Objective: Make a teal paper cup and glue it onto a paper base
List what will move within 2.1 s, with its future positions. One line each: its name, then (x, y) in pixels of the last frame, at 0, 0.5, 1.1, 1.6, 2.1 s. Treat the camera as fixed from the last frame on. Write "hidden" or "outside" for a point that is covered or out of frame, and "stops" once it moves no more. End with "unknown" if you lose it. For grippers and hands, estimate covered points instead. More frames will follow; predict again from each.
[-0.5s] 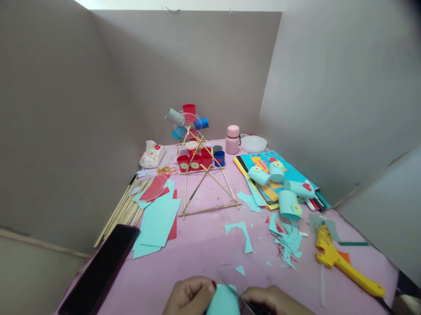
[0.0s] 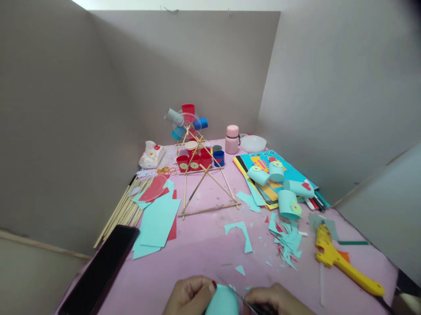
teal paper cup: hidden (218, 297) (212, 284) (214, 287) (214, 287)
black-handled scissors: hidden (256, 286) (250, 265) (254, 267) (265, 262)

